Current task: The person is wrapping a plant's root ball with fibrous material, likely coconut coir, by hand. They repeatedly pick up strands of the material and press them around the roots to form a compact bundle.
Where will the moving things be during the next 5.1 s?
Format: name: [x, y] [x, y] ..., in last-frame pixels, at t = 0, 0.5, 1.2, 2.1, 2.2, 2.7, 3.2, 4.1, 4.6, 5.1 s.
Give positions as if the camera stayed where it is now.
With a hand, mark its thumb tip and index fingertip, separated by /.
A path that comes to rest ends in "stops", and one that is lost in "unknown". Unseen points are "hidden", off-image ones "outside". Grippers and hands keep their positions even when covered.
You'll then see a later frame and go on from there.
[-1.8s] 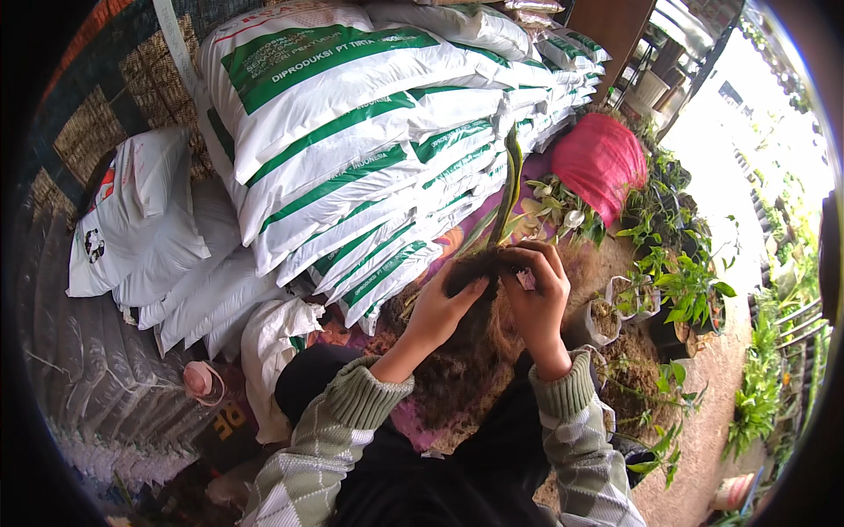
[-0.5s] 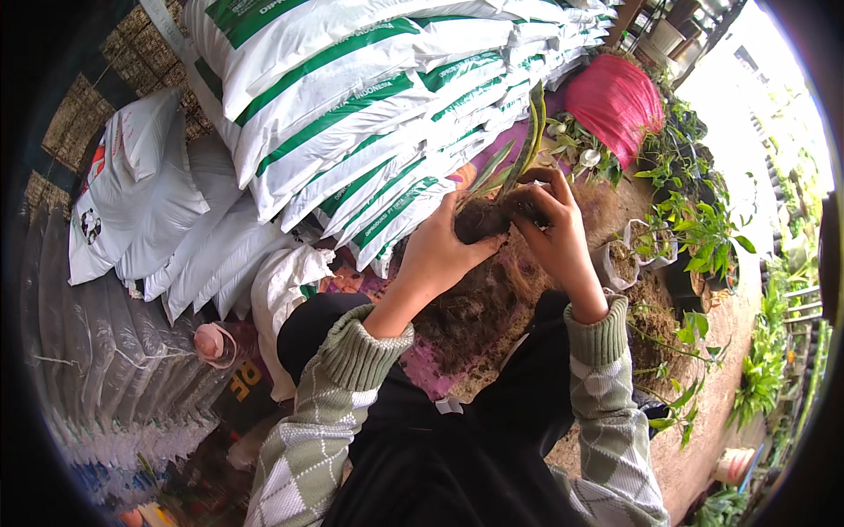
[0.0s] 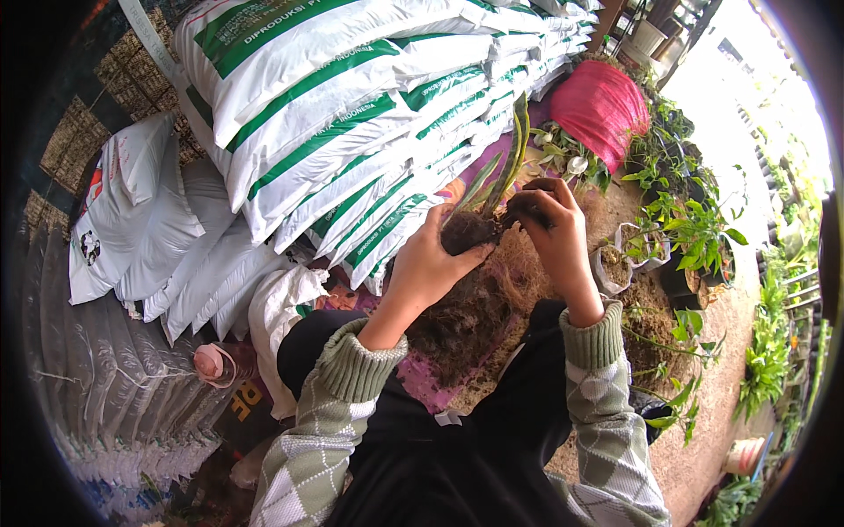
snake plant with root ball: [476, 224] [461, 223] [443, 212] [477, 205] [477, 203] [467, 195] [466, 199] [454, 205] [465, 205] [468, 208]
dark clump of fibrous soil: [526, 208] [554, 207] hidden hidden hidden hidden hidden hidden hidden hidden
left hand: [485, 248]/[448, 208] [472, 247]/[428, 206] [459, 231]/[420, 198] [447, 198]/[456, 193] [450, 196]/[455, 194] [486, 209]/[472, 185] [485, 226]/[454, 182] [480, 227]/[458, 189] [489, 237]/[463, 187] [487, 237]/[470, 193]
right hand: [519, 216]/[516, 200] [552, 207]/[551, 196] [528, 273]/[516, 245] [511, 220]/[511, 197] [508, 216]/[512, 192] [503, 212]/[495, 187] [505, 219]/[477, 200] [521, 232]/[492, 200] [532, 231]/[500, 199] [528, 226]/[497, 198]

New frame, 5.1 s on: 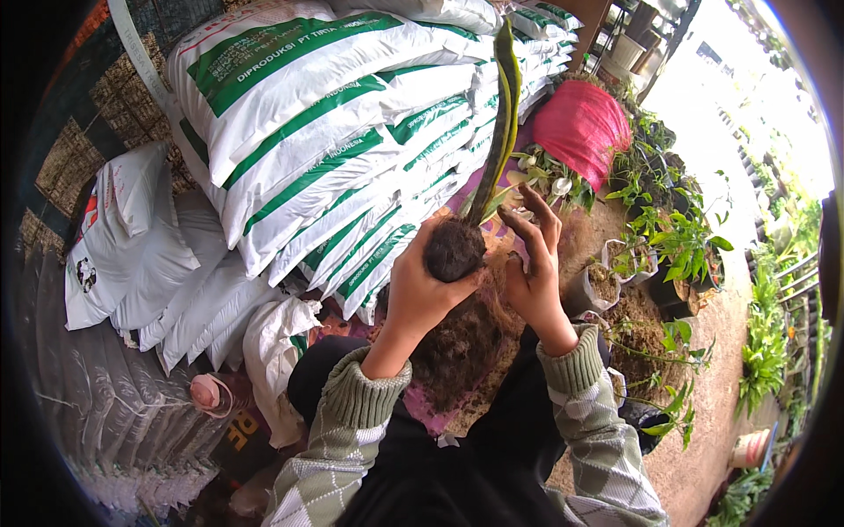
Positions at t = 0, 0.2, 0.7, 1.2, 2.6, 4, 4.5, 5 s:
left hand: [477, 268]/[460, 227] [477, 269]/[447, 218] [474, 263]/[446, 218] [468, 283]/[443, 234] [468, 282]/[441, 232] [476, 275]/[458, 238] [466, 270]/[452, 233] [467, 266]/[450, 228]
right hand: [516, 256]/[486, 231] [502, 265]/[469, 248] [507, 253]/[478, 231] [489, 278]/[455, 262] [494, 275]/[467, 265] [517, 280]/[485, 253] [510, 277]/[479, 247] [513, 276]/[481, 241]

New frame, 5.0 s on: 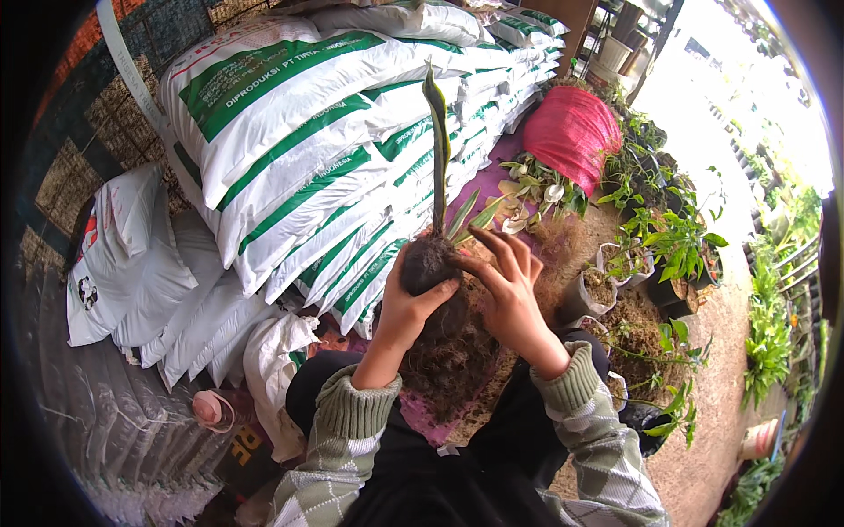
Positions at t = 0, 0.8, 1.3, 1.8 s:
left hand: [453, 278]/[435, 241] [467, 287]/[442, 250] [456, 285]/[434, 247] [470, 296]/[443, 248]
right hand: [500, 285]/[465, 254] [492, 286]/[460, 262] [488, 284]/[456, 264] [491, 283]/[461, 272]

